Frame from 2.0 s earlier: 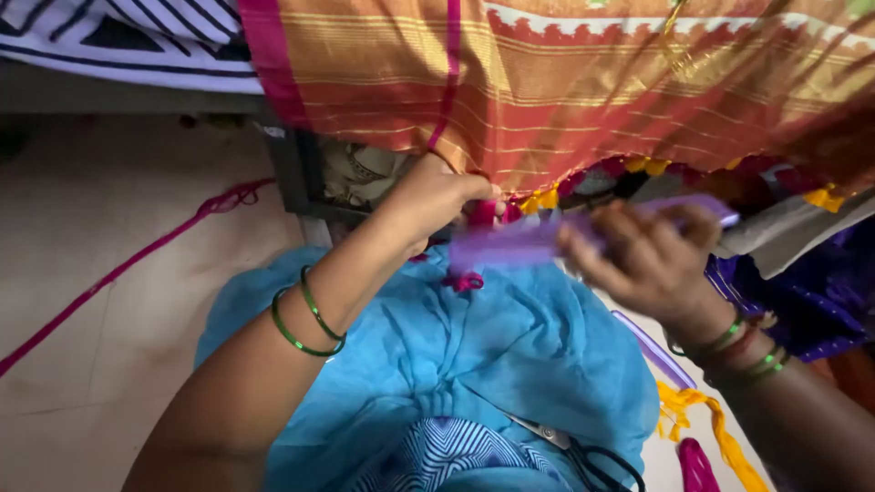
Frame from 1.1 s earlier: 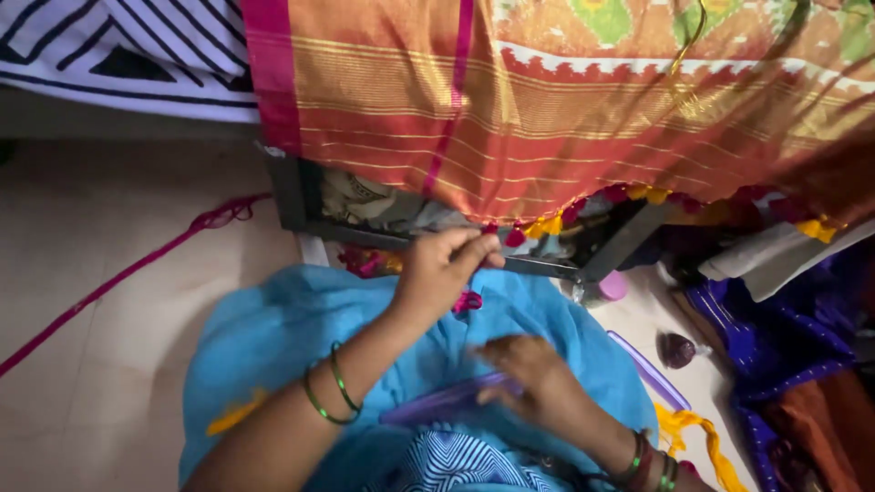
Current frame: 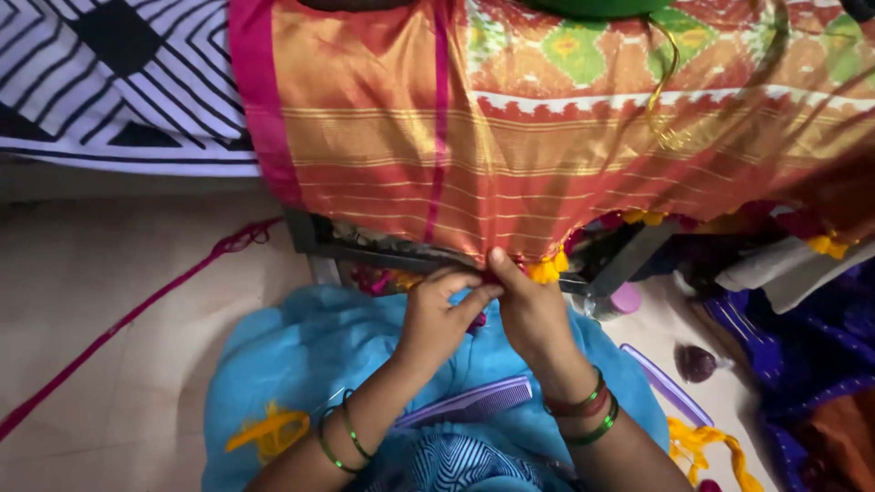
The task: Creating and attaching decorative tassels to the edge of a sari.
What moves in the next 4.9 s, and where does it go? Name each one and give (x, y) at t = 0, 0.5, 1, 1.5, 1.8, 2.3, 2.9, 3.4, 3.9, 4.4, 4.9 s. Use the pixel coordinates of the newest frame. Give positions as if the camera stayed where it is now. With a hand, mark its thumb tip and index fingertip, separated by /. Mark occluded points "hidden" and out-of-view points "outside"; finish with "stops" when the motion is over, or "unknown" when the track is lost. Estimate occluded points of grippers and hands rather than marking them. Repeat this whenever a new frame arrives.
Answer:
magenta silk thread bundle: (481, 301) (478, 311) (467, 303) (466, 310) (476, 310) (473, 309) (464, 309) stops
orange and gold sari: (540, 137) (530, 143) (524, 145) (528, 142) (528, 136) (527, 135) (528, 129) (533, 129) (534, 125) (548, 126) (552, 127)
thin gold thread strand: hidden hidden (652, 140) (514, 294) (508, 298) (499, 305) (516, 289) (531, 276) (525, 277) (519, 278) (512, 280)
left hand: (494, 289)/(488, 283) (489, 277)/(497, 279) (488, 268)/(495, 280) (492, 273)/(498, 285) (483, 260)/(494, 270) (498, 264)/(509, 270) (475, 252)/(485, 262) (487, 259)/(496, 270) (486, 259)/(494, 274) (495, 276)/(506, 273) (481, 256)/(496, 263)
right hand: (497, 254)/(492, 230) (508, 303)/(500, 302) (668, 150)/(675, 145) (517, 308)/(521, 302) (528, 371)/(519, 363) (507, 319)/(509, 302) (757, 346)/(753, 336) (479, 333)/(466, 286) (498, 324)/(499, 311) (523, 260)/(509, 249) (532, 296)/(522, 299)

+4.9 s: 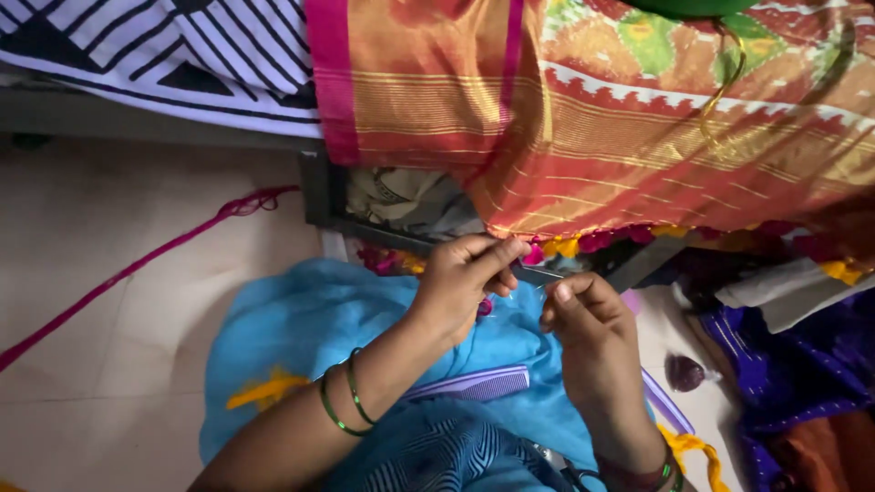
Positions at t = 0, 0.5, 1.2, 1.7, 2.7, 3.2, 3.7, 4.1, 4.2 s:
magenta silk thread bundle: (485, 302) (485, 303) (484, 300) (484, 300) (475, 271) (489, 275) (491, 252) (472, 303) (471, 301)
orange and gold sari: (602, 123) (590, 120) (580, 120) (582, 125) (584, 121) (580, 125) (586, 123) (579, 124) (588, 119)
thin gold thread strand: (541, 272) (546, 273) (542, 299) (550, 257) (525, 263) (514, 266) hidden hidden hidden
left hand: (513, 246)/(525, 254) (503, 243)/(518, 250) (497, 238)/(513, 243) (522, 274)/(513, 284) (498, 253)/(498, 246) (498, 266)/(500, 260) (484, 262)/(486, 258) (497, 271)/(499, 265) (498, 266)/(501, 259)
right hand: (561, 289)/(549, 292) (575, 296)/(573, 294) (568, 306)/(567, 310) (601, 238)/(602, 228) (501, 232)/(499, 217) (548, 278)/(539, 267) (492, 245)/(493, 228) (535, 274)/(536, 259) (547, 286)/(540, 266)

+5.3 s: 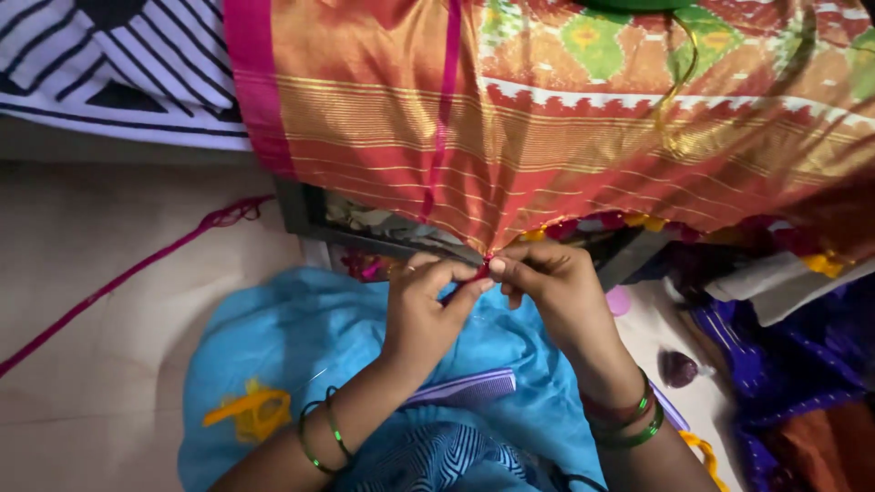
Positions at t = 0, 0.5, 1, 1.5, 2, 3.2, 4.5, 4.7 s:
magenta silk thread bundle: (479, 273) (482, 269) (459, 291) (453, 293) (470, 266) hidden hidden (468, 300)
thin gold thread strand: (489, 265) (485, 256) (481, 255) (470, 252) (476, 262) hidden hidden (490, 274)
left hand: (489, 281)/(476, 276) (482, 268)/(468, 268) (459, 249)/(464, 265) (451, 248)/(448, 238) (481, 286)/(474, 280) (464, 270)/(461, 267) (474, 283)/(507, 247) (459, 281)/(475, 255)
right hand: (498, 267)/(491, 265) (498, 264)/(496, 267) (497, 265)/(495, 266) (490, 264)/(488, 264) (488, 264)/(493, 266) (489, 273)/(474, 256) (499, 290)/(499, 285) (509, 290)/(513, 286)

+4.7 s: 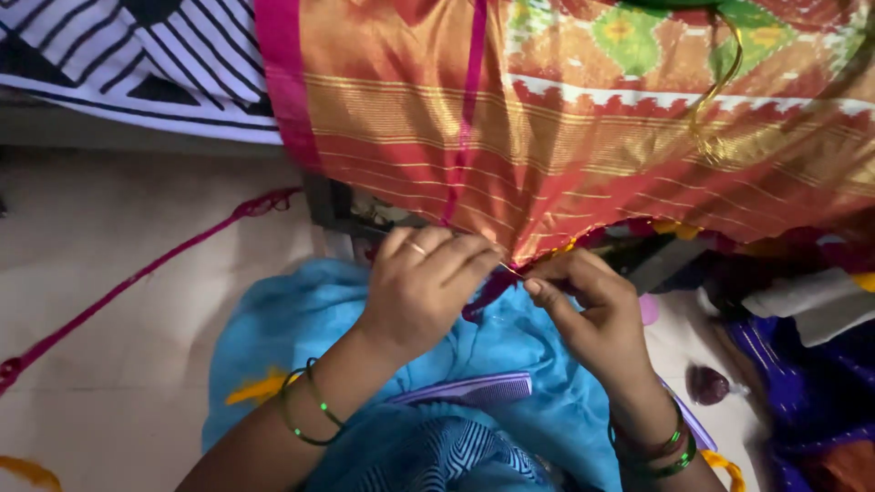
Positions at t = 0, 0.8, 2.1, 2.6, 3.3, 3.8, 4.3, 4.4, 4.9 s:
black-handled scissors: hidden hidden hidden hidden hidden outside (585, 405) (580, 390) (573, 368)
magenta silk thread bundle: (488, 294) (499, 276) (506, 267) (494, 291) (488, 292) (487, 319) (463, 325) (459, 324) (457, 294)
thin gold thread strand: (511, 269) (510, 272) (515, 284) (508, 275) (497, 268) (505, 250) (487, 237) (481, 236) hidden
left hand: (479, 275)/(497, 249) (502, 266)/(504, 264) (509, 290)/(503, 282) (478, 252)/(479, 254) (488, 282)/(486, 279) (490, 258)/(487, 255) (467, 246)/(462, 251) (461, 244)/(457, 249) (442, 228)/(439, 215)
right hand: (531, 286)/(535, 282) (515, 297)/(513, 280) (520, 309)/(521, 278) (535, 277)/(544, 280) (534, 407)/(527, 391) unknown

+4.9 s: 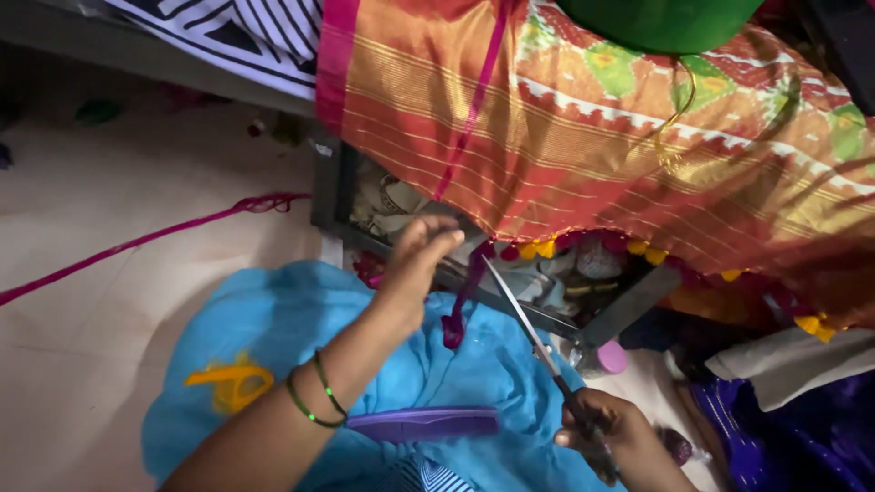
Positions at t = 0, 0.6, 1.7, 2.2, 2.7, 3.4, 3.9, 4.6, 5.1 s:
black-handled scissors: (558, 376) (614, 344) (532, 461) (499, 471) stops
magenta silk thread bundle: (462, 298) (456, 301) (435, 332) (399, 356) (465, 305) (621, 371) (604, 367) (588, 367) (592, 375)
left hand: (458, 237)/(456, 227) (485, 257)/(493, 259) (410, 320)/(417, 328) (349, 342)/(361, 351) (397, 264)/(387, 242) (423, 288)/(423, 293) (439, 293)/(438, 289) (480, 317)/(485, 315) (493, 367)/(500, 361)
right hand: (557, 437)/(575, 434) (619, 408)/(622, 362) outside/(552, 466) (466, 335)/(459, 329) (557, 303)/(561, 296) (735, 374)/(741, 369) (704, 373)/(708, 369) (668, 368)/(675, 364) (676, 382)/(681, 379)

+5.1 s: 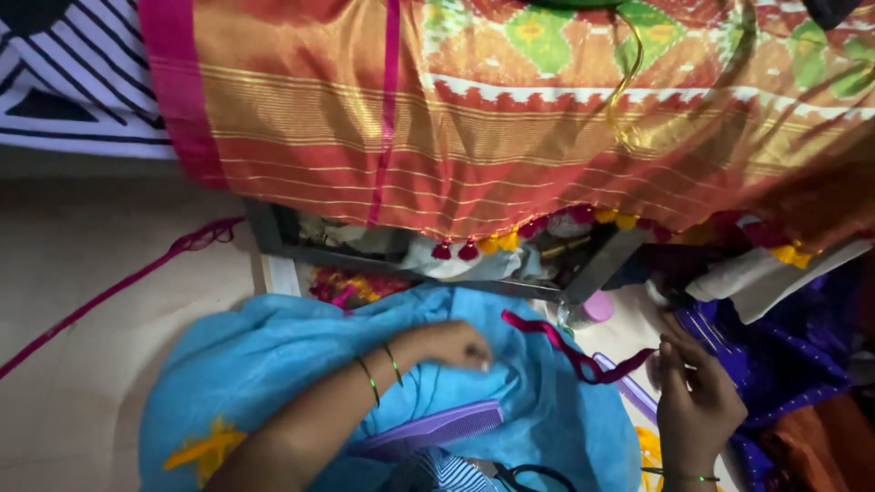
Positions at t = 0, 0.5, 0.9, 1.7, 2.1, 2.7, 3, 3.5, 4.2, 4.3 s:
magenta silk thread bundle: (577, 358) (578, 351) (572, 345) (559, 336) (573, 328) (603, 311) (569, 312) (519, 315) (462, 317) (467, 314)
orange and gold sari: (499, 126) (499, 126) (499, 126) (499, 126) (499, 126) (499, 126) (488, 137) (461, 138) (470, 124) (466, 122)
pale blue-white cloth: (465, 262) (465, 262) (424, 254) (461, 254) (474, 260) (474, 260) hidden hidden hidden hidden
left hand: (478, 353)/(485, 344) (478, 341)/(491, 312) (327, 197)/(316, 181) (394, 246)/(397, 242) (474, 350)/(477, 294) (353, 334)/(371, 307) (438, 261)/(441, 248) (444, 255)/(445, 245) (436, 281)/(432, 242) (438, 285)/(434, 244)
right hand: (667, 349)/(671, 343) (661, 342)/(666, 335) (651, 342)/(657, 336) (626, 337)/(631, 327) (468, 333)/(471, 305) (713, 283)/(695, 273) (556, 319)/(542, 290) (440, 332)/(435, 317) (474, 304)/(464, 303) (493, 279)/(486, 275)

